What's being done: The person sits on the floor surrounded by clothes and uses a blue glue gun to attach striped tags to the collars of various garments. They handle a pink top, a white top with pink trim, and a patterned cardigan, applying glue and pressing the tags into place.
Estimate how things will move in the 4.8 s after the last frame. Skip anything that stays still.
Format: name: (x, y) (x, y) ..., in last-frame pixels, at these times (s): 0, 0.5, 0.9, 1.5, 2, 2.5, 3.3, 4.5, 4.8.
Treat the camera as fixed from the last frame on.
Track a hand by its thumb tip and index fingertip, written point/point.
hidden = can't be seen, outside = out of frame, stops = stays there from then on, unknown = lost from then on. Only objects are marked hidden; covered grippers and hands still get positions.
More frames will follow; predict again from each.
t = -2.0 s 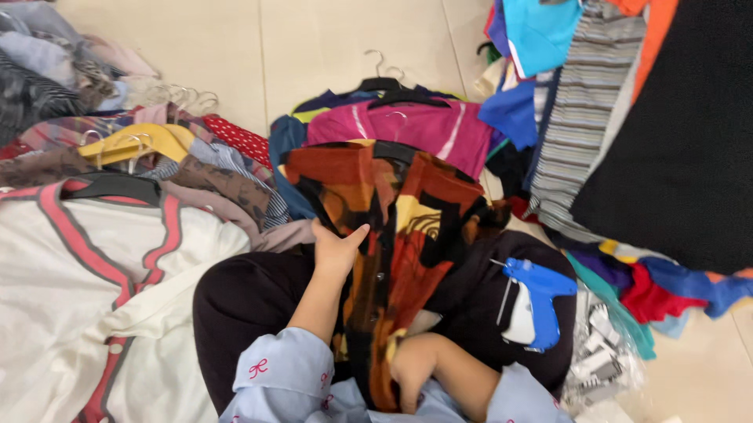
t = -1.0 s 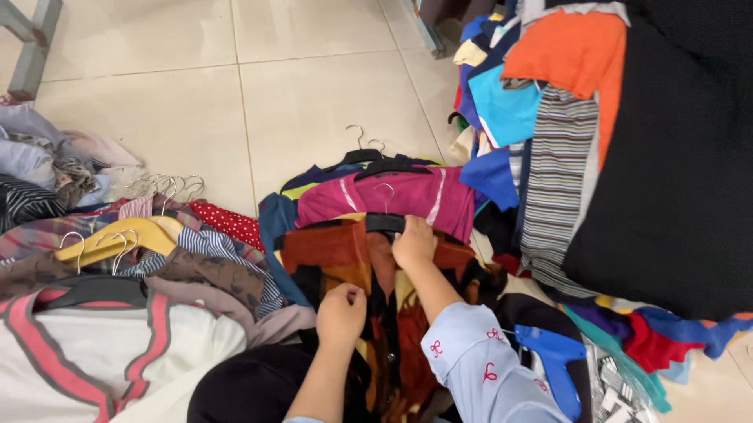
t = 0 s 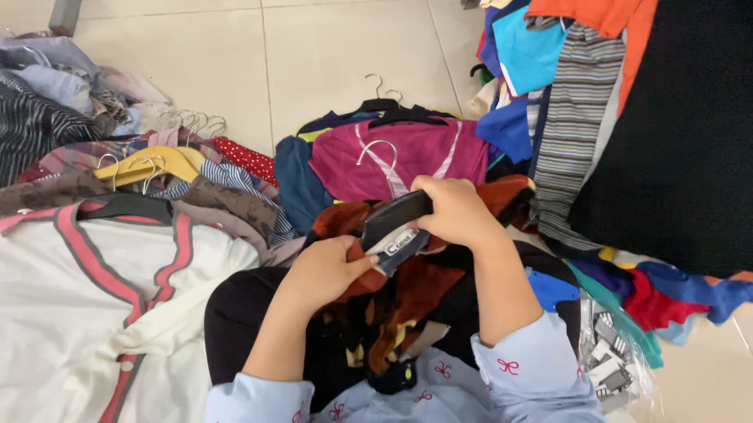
orange and black patterned cardigan on a black hanger: (400, 264) (393, 268) (387, 266) stops
left hand: (378, 265)/(364, 262) (387, 286)/(386, 275) (401, 286)/(396, 279) (424, 322)/(425, 320) (417, 307)/(416, 301) (417, 305)/(413, 298) (412, 304)/(413, 301) (406, 298)/(404, 297) (412, 305)/(413, 303)
right hand: (414, 233)/(411, 201) (397, 316)/(397, 304) (399, 315)/(400, 311) (427, 307)/(429, 317) (420, 302)/(418, 307) (416, 305)/(418, 303) (415, 305)/(413, 308) stops

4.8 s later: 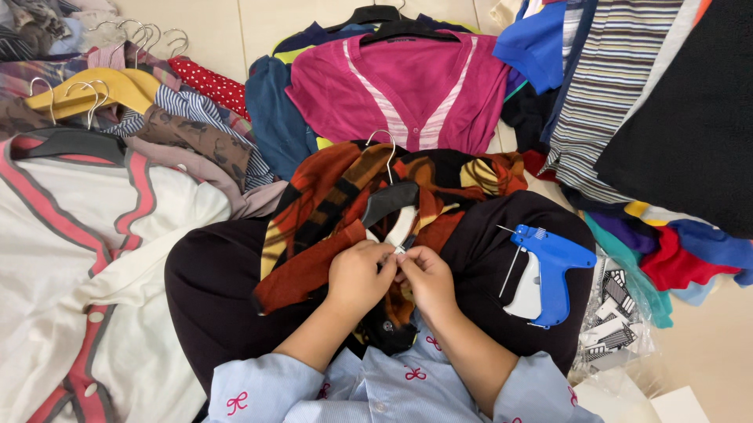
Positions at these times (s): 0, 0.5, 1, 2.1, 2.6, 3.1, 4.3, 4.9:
orange and black patterned cardigan on a black hanger: (367, 214) (365, 214) (366, 213) (369, 212) (367, 212) (366, 212) (374, 217) (456, 199)
left hand: (394, 263)/(395, 259) (388, 264)/(393, 261) (386, 264)/(382, 263) (392, 266)/(389, 257) (392, 264)/(394, 252) (389, 256)/(394, 251) (398, 259)/(397, 252) (458, 263)/(444, 248)
right hand: (402, 262)/(400, 266) (398, 267)/(399, 269) (400, 264)/(401, 267) (407, 258)/(398, 251) (405, 258)/(400, 254) (402, 253)/(399, 256) (409, 268)/(412, 260) (653, 360)/(653, 354)

